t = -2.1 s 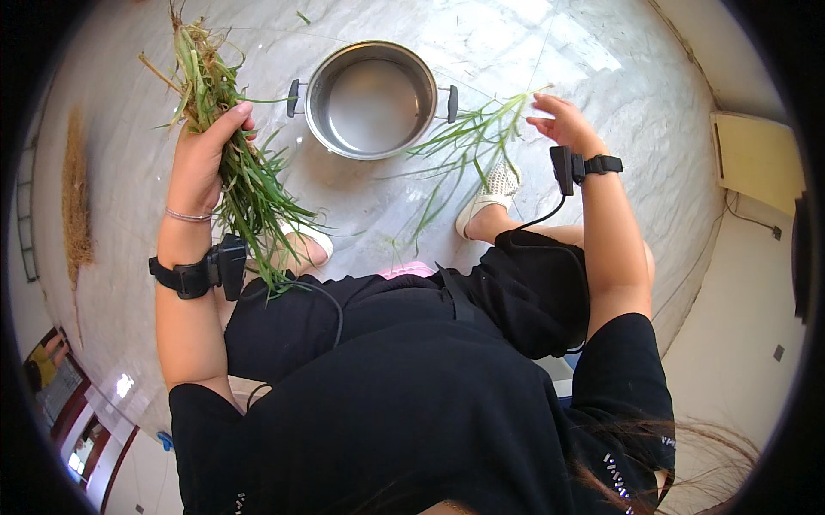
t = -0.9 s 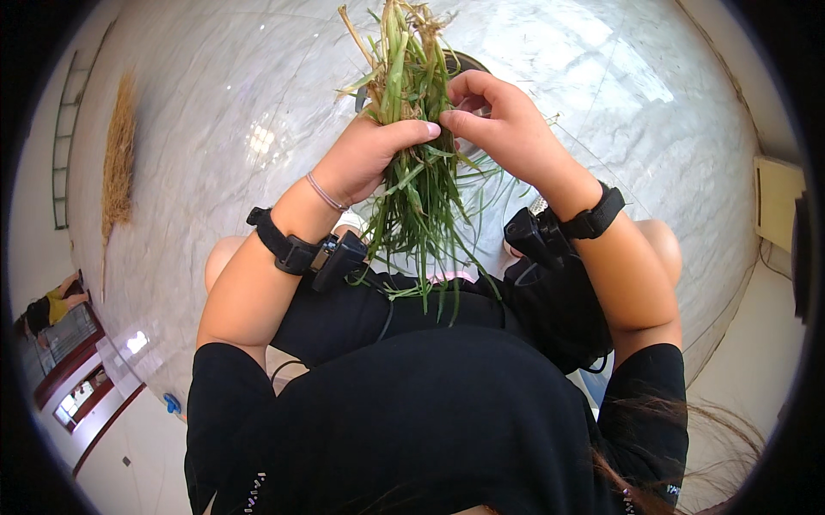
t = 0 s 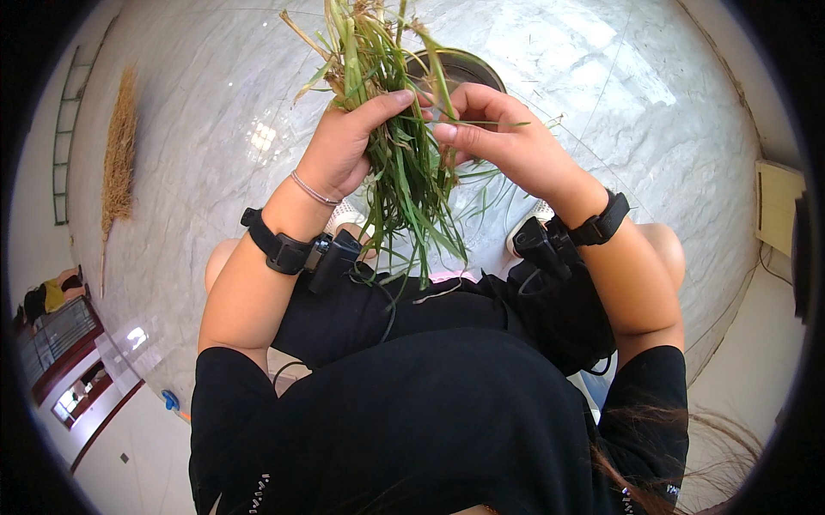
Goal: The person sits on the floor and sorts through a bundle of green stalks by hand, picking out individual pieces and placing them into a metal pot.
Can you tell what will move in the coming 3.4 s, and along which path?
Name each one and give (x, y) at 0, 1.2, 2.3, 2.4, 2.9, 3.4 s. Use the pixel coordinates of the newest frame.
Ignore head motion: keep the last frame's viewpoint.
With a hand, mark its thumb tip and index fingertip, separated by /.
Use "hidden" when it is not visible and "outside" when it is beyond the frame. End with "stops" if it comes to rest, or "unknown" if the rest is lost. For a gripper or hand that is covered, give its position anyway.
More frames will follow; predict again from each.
bundle of green stalks: (387, 122) (397, 132) (358, 154) (358, 153) (364, 147) (370, 140)
green stalk with long pale stem: (442, 93) (474, 95) hidden hidden hidden (431, 112)
left hand: (404, 96)/(419, 93) (423, 134)/(429, 118) (374, 157)/(384, 139) (378, 154)/(386, 140) (389, 140)/(396, 126) (395, 135)/(397, 126)
right hand: (440, 129)/(446, 127) (491, 83)/(472, 80) (473, 90)/(472, 68) (445, 106)/(430, 88) (417, 124)/(429, 129) (424, 126)/(430, 133)

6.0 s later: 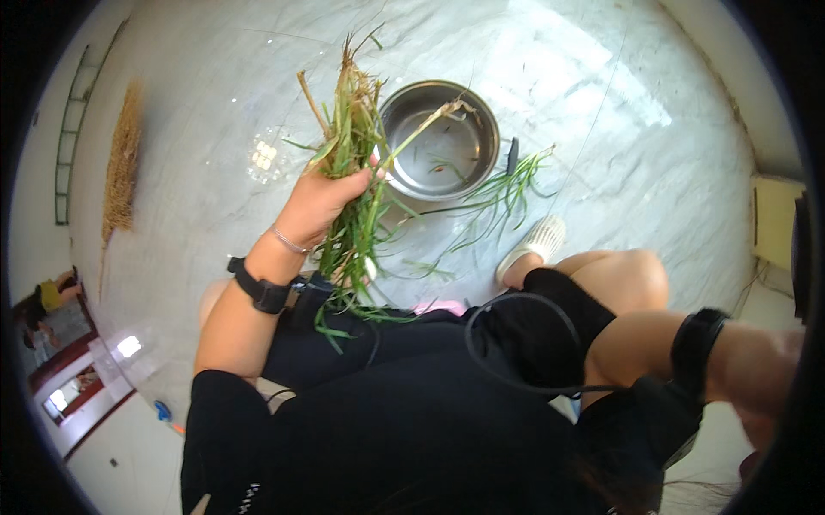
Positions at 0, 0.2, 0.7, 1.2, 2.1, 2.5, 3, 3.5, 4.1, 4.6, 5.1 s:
bundle of green stalks: (348, 174) (347, 179) (346, 178) (347, 177) (368, 195) (363, 193) (354, 185) (349, 185) (348, 181) (348, 180) (332, 179)
green stalk with long pale stem: (402, 144) (398, 149) (396, 147) (397, 147) (419, 177) (420, 166) (410, 153) (406, 151) (405, 151) (405, 150) (385, 138)
left hand: (372, 172)/(371, 159) (373, 176)/(368, 164) (364, 178)/(369, 163) (363, 180)/(368, 164) (388, 203)/(391, 190) (381, 200)/(384, 181) (375, 190)/(374, 177) (371, 188)/(372, 175) (366, 186)/(370, 174) (367, 185)/(370, 172) (353, 177)/(354, 162)

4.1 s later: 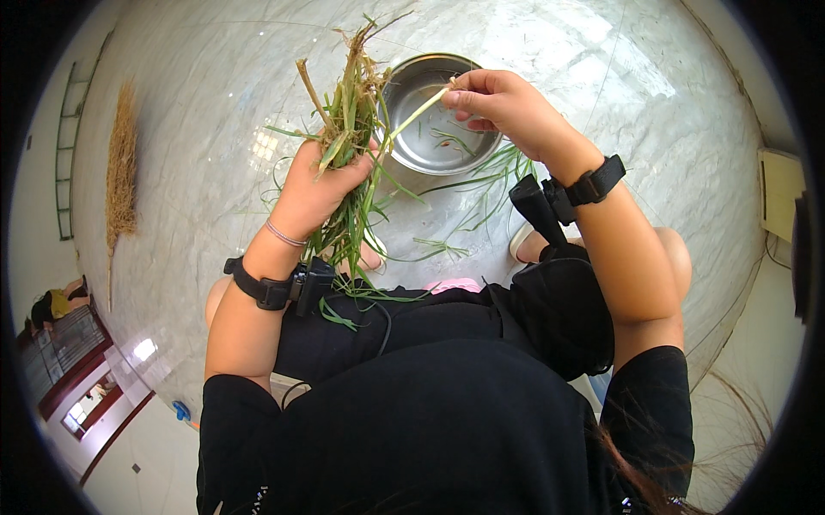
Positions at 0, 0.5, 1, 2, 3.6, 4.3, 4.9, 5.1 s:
bundle of green stalks: (347, 152) (346, 151) (330, 151) (366, 154) (369, 145) (348, 156) (344, 145) (355, 137)
green stalk with long pale stem: (407, 122) (407, 121) (385, 110) (425, 117) hidden (532, 136) (545, 128) (524, 128)
left hand: (366, 156)/(370, 144) (367, 154)/(369, 142) (351, 148)/(352, 133) (392, 156)/(393, 140) (381, 152)/(399, 131) (362, 168)/(368, 146) (363, 148)/(361, 134) (379, 131)/(377, 119)
right hand: (447, 97)/(447, 101) (450, 96)/(454, 105) (467, 110)/(478, 113) (452, 92)/(430, 88) (500, 99)/(490, 90) (565, 147)/(563, 151) (551, 126)/(549, 130) (528, 123)/(524, 125)

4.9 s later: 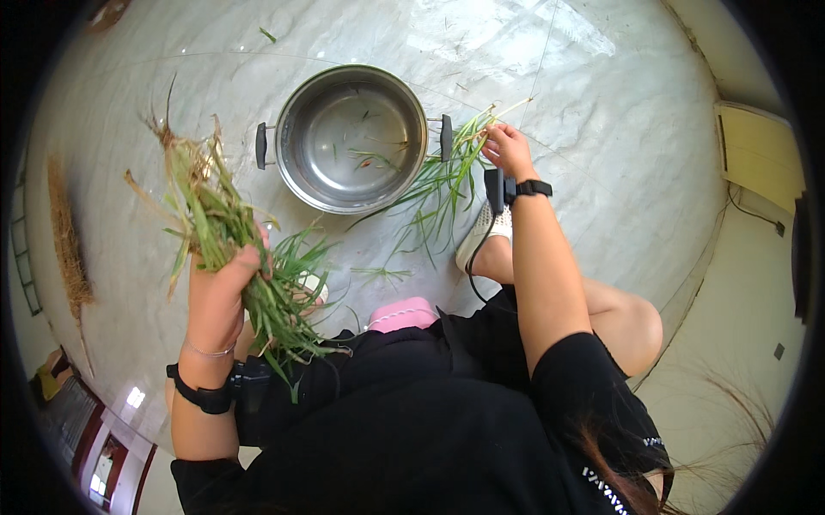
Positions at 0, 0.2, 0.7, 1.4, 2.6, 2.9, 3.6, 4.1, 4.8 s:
bundle of green stalks: (235, 245) (240, 240) (290, 277) (283, 283) (194, 240) (234, 211) (230, 194) (225, 198) (180, 200)
green stalk with long pale stem: (483, 129) (454, 157) (340, 261) (337, 278) (243, 168) (328, 144) hidden hidden hidden
left hand: (255, 246)/(253, 220) (264, 230)/(262, 204) (319, 282)/(322, 245) (316, 294)/(316, 262) (227, 232)/(227, 191) (277, 216)/(285, 158) (235, 182)/(253, 147) (233, 179)/(264, 149) (163, 148)/(172, 134)
right hand: (490, 125)/(488, 129) (459, 148)/(455, 149) (357, 293)/(361, 284) (361, 303)/(369, 293) (511, 59)/(504, 67) (330, 122)/(309, 115) (262, 185)/(265, 152) (297, 185)/(302, 159) (366, 133)/(390, 125)

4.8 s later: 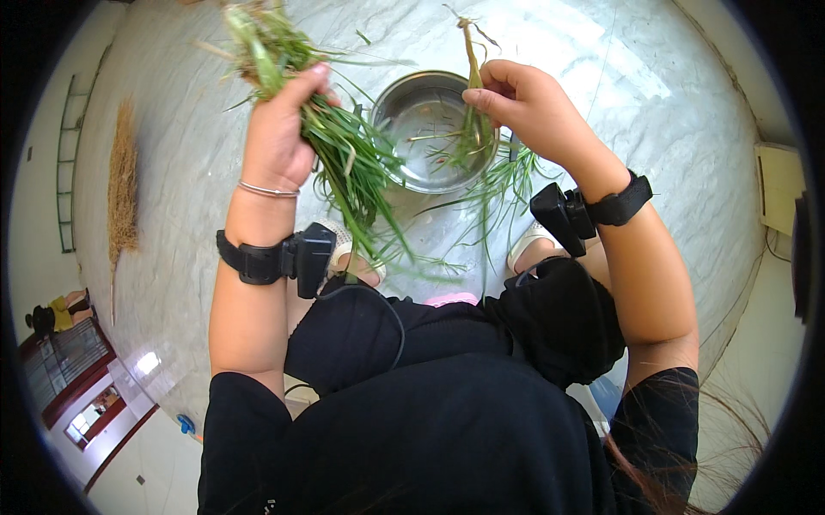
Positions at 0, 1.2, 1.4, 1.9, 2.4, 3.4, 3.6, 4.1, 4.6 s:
bundle of green stalks: (316, 116) (386, 149) (383, 151) (389, 165) (378, 160) (376, 154) (374, 156) stops
green stalk with dry root end: (476, 103) (437, 135) (433, 136) (439, 157) (423, 142) (420, 144) (417, 148) (416, 146) (412, 142)
left hand: (318, 72)/(323, 68) (422, 147)/(412, 144) (420, 146)/(409, 143) (424, 174)/(415, 162) (411, 161)/(406, 149) (418, 156)/(406, 150) (411, 165)/(400, 151) (404, 165)/(395, 158) (402, 164)/(392, 155)
right hand: (472, 98)/(485, 99) (484, 53)/(478, 65) (486, 64)/(486, 73) (503, 56)/(510, 63) (453, 113)/(441, 113) (433, 116)/(443, 133) (457, 89)/(461, 107) (487, 63)/(494, 69) (456, 88)/(442, 73)

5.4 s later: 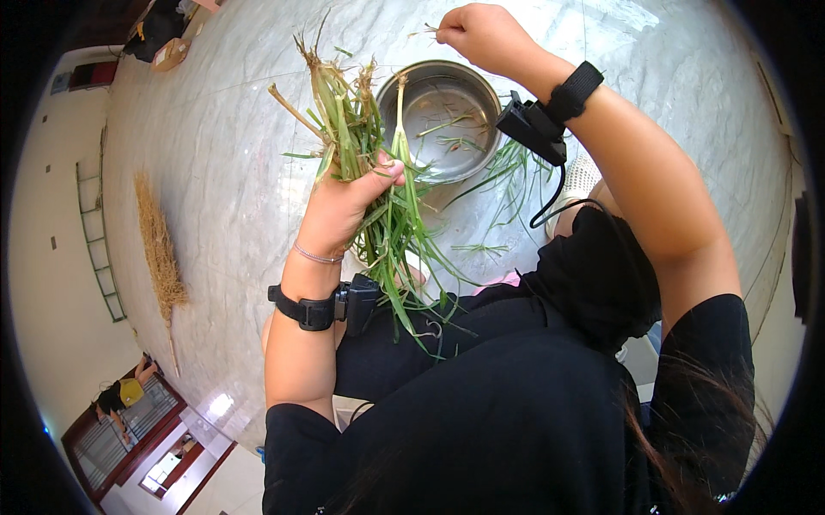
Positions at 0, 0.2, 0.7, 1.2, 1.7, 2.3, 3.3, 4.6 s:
bundle of green stalks: (363, 167) (357, 166) (355, 165) (360, 163) (360, 168) (367, 165) (332, 170) (386, 158)
left hand: (394, 164)/(387, 160) (384, 163)/(378, 158) (389, 158)/(384, 150) (393, 156)/(388, 150) (393, 161)/(388, 152) (393, 154)/(393, 150) (348, 154)/(358, 141) (415, 148)/(419, 127)
right hand: (438, 39)/(441, 38) (429, 100)/(411, 76) (400, 132)/(402, 138) (414, 144)/(420, 144) (456, 48)/(456, 50) (397, 109)/(387, 123) (519, 40)/(514, 31) (422, 130)/(426, 127)

